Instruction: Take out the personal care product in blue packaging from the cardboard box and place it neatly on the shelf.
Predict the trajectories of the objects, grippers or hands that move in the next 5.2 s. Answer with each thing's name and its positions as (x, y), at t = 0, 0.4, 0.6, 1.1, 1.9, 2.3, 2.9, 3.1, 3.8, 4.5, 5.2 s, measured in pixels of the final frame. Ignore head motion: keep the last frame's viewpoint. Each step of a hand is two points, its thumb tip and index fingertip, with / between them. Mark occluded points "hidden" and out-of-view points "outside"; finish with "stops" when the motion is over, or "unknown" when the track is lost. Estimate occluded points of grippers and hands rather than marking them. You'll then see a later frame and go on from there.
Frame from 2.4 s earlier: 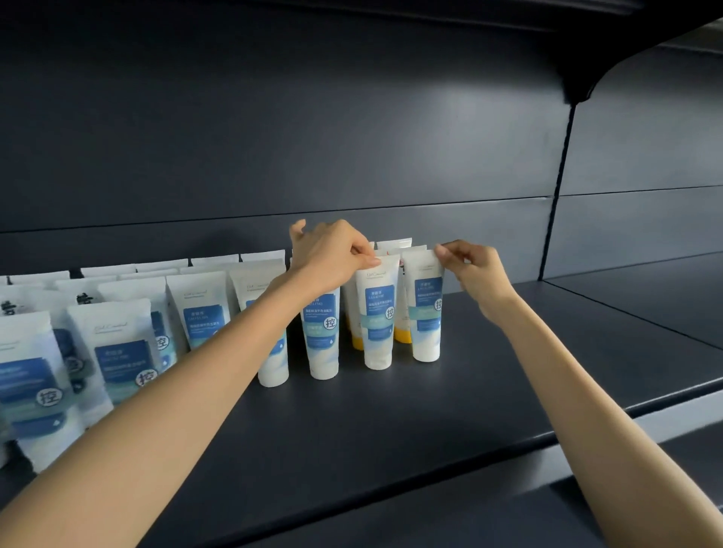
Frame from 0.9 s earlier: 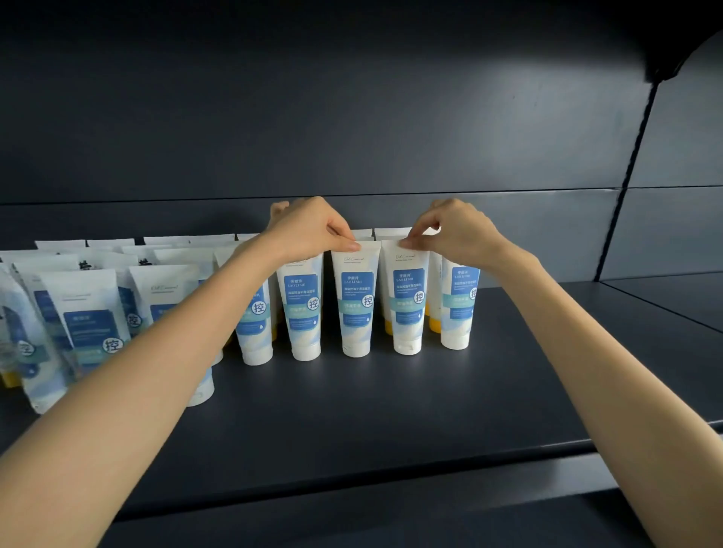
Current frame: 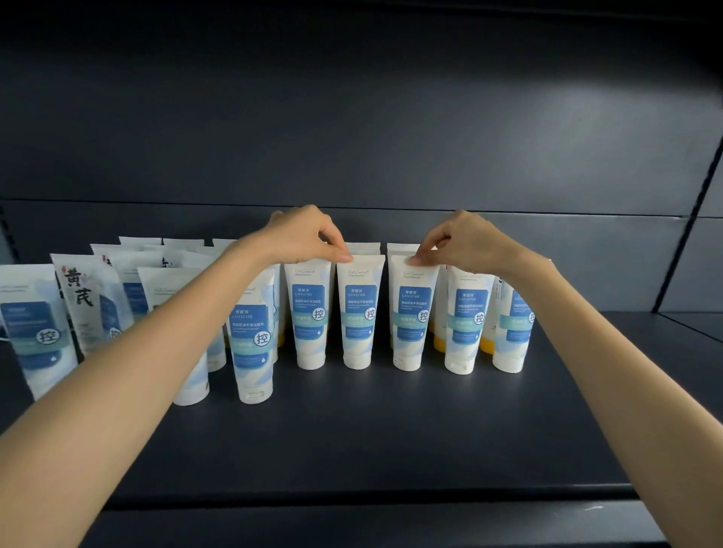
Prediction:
white and blue cleanser tube: (114, 311) (114, 311) (114, 311) (114, 311) (114, 311) (114, 311) (114, 311) (114, 311) (114, 322) (80, 326) (85, 329)
left hand: (356, 258)/(350, 258) (358, 254)/(350, 256) (339, 248)/(332, 251) (224, 230)/(227, 230) (115, 259)/(118, 259) (133, 257)/(133, 258) (81, 234)/(102, 241) (48, 250)/(68, 250) (87, 256)/(76, 253) outside/(18, 275) (22, 264)/(21, 267)
right hand: (406, 259)/(412, 259) (404, 254)/(409, 258) (379, 239)/(385, 242) (295, 241)/(306, 244) (180, 254)/(192, 258) (182, 254)/(190, 257) (150, 228)/(163, 236) (121, 240)/(137, 245) (122, 255)/(134, 254) (78, 271)/(111, 273) (83, 271)/(105, 272)

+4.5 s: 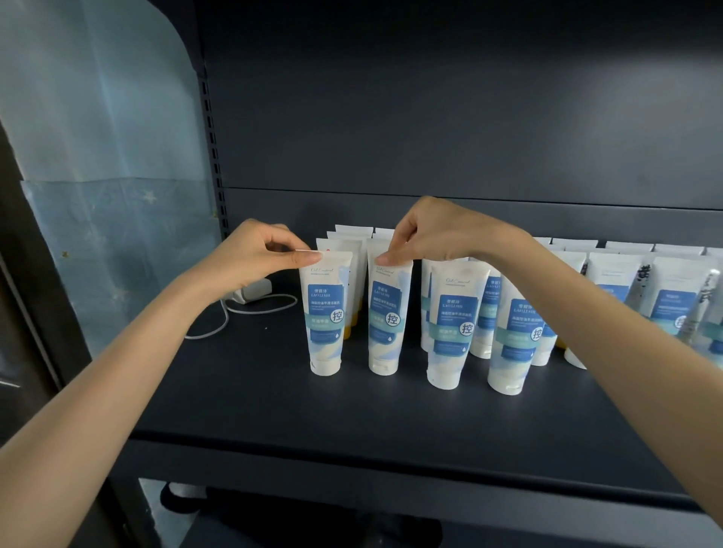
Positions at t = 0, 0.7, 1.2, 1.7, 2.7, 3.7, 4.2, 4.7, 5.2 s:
left hand: (319, 256)/(319, 260) (317, 250)/(316, 253) (318, 248)/(319, 249) (318, 246)/(320, 247) (462, 265)/(452, 261) (460, 252)/(450, 257) (461, 255)/(451, 260) (410, 257)/(399, 256) (398, 253)/(388, 254)
right hand: (373, 259)/(390, 262) (373, 260)/(385, 261) (375, 257)/(387, 257) (376, 257)/(390, 257) (536, 262)/(529, 264) (520, 261)/(523, 263) (523, 263)/(526, 265) (496, 232)/(503, 243) (447, 257)/(459, 258)

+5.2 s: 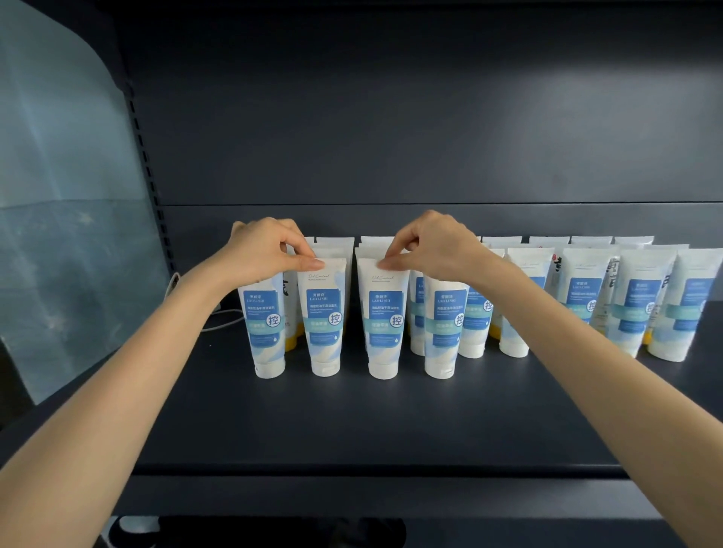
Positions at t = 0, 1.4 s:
left hand: (328, 260)/(318, 262) (273, 246)/(271, 245)
right hand: (374, 261)/(386, 261) (354, 226)/(366, 236)

